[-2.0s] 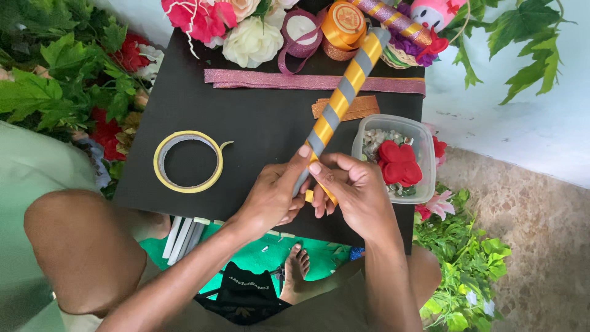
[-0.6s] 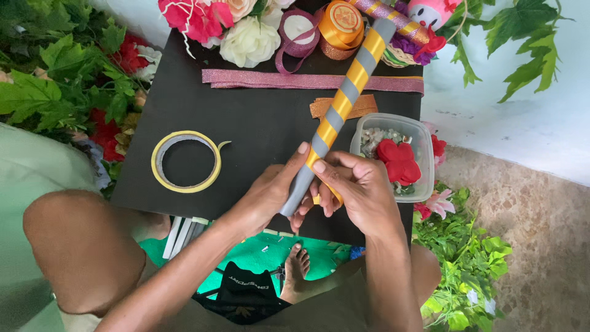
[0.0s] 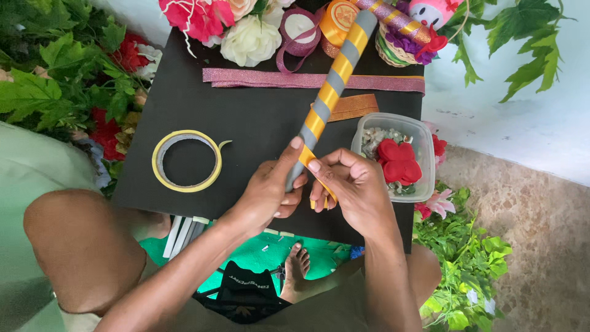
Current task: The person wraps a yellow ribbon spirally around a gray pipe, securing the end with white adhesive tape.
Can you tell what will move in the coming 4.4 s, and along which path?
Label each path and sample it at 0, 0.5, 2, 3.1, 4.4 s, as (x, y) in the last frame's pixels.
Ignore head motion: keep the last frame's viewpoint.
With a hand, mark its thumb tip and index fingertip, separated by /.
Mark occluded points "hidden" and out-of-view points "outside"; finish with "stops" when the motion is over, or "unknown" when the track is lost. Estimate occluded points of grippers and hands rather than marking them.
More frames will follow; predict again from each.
gray pipe: (326, 101) (332, 104) (306, 127) (250, 96) (244, 137)
yellow satin ribbon: (327, 97) (333, 100) (305, 132) (256, 103) (251, 140)
left hand: (301, 137)/(298, 184) (301, 135)/(298, 186) (299, 193)/(292, 181) (298, 149)/(293, 143) (292, 139)/(290, 142)
right hand: (310, 165)/(309, 174) (311, 166)/(311, 179) (299, 198)/(297, 197) (302, 154)/(292, 163) (307, 158)/(304, 155)

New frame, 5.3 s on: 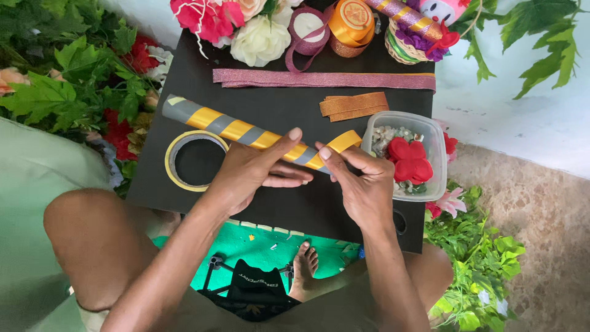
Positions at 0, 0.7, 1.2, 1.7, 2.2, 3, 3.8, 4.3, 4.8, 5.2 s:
gray pipe: (258, 138) (253, 142) (256, 136) (254, 132) (253, 136) (250, 138) (251, 137) (248, 138) (245, 136) (244, 134)
left hand: (305, 136)/(306, 150) (307, 151)/(301, 151) (303, 139)/(303, 141) (305, 139)/(306, 143) (305, 145)/(298, 144) (305, 147)/(298, 144) (305, 143)/(301, 140) (307, 147)/(304, 142) (306, 147)/(302, 144) (305, 143)/(295, 145)

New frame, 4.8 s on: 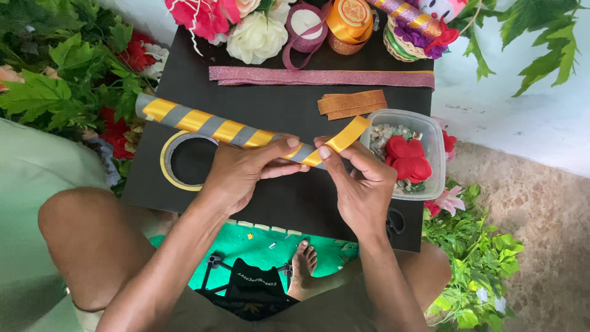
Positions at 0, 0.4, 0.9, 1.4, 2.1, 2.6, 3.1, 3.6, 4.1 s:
yellow satin ribbon: (257, 138) (255, 138) (256, 139) (257, 140) (259, 139) (238, 138) (237, 137) stops

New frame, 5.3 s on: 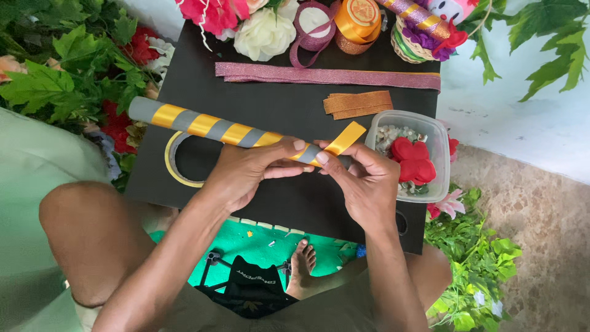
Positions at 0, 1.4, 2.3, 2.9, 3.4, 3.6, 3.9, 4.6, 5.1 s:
gray pipe: (239, 135) (235, 137) (234, 136) (236, 136) (230, 135) (225, 132) (225, 131) (220, 134) (219, 139)
left hand: (310, 147)/(303, 144) (313, 155)/(307, 142) (315, 151)/(310, 143) (316, 147)/(313, 138) (313, 148)/(306, 140) (311, 147)/(305, 140) (312, 150)/(306, 142) (307, 166)/(304, 144) (309, 169)/(308, 141)
right hand: (320, 157)/(320, 149) (324, 157)/(325, 150) (326, 151)/(324, 149) (324, 153)/(328, 145) (328, 150)/(323, 146) (332, 147)/(327, 143) (334, 146)/(330, 140) (327, 152)/(324, 147) (329, 155)/(332, 135)

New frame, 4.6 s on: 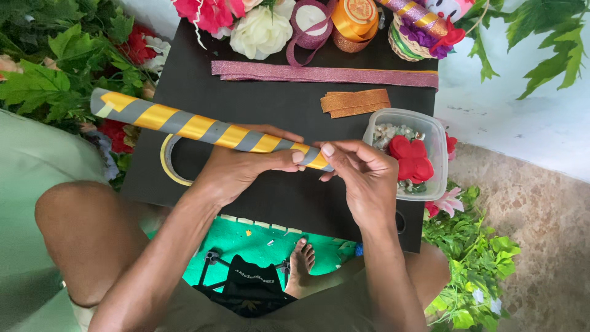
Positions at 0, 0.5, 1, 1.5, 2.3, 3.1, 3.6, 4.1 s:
gray pipe: (216, 132) (215, 137) (225, 122) (217, 151) (210, 156) (204, 153) stops
yellow satin ribbon: (229, 136) (230, 140) (234, 125) (217, 151) (210, 156) (204, 153) stops
small piece of white tape: (294, 231) (294, 231) (294, 231) (294, 231) (294, 231) (294, 231) (294, 232) (308, 169)
left hand: (304, 164)/(301, 142) (306, 167)/(305, 139) (307, 178)/(311, 166) (299, 176)/(296, 140) (306, 169)/(278, 170) (296, 165)/(278, 159) (294, 167)/(275, 165) (293, 175)/(276, 172)
right hand: (324, 150)/(321, 145) (327, 153)/(329, 133) (333, 155)/(337, 136) (312, 172)/(315, 154) (315, 164)/(313, 156) (303, 231)/(298, 237) (304, 228)/(300, 237) (313, 167)/(317, 162)

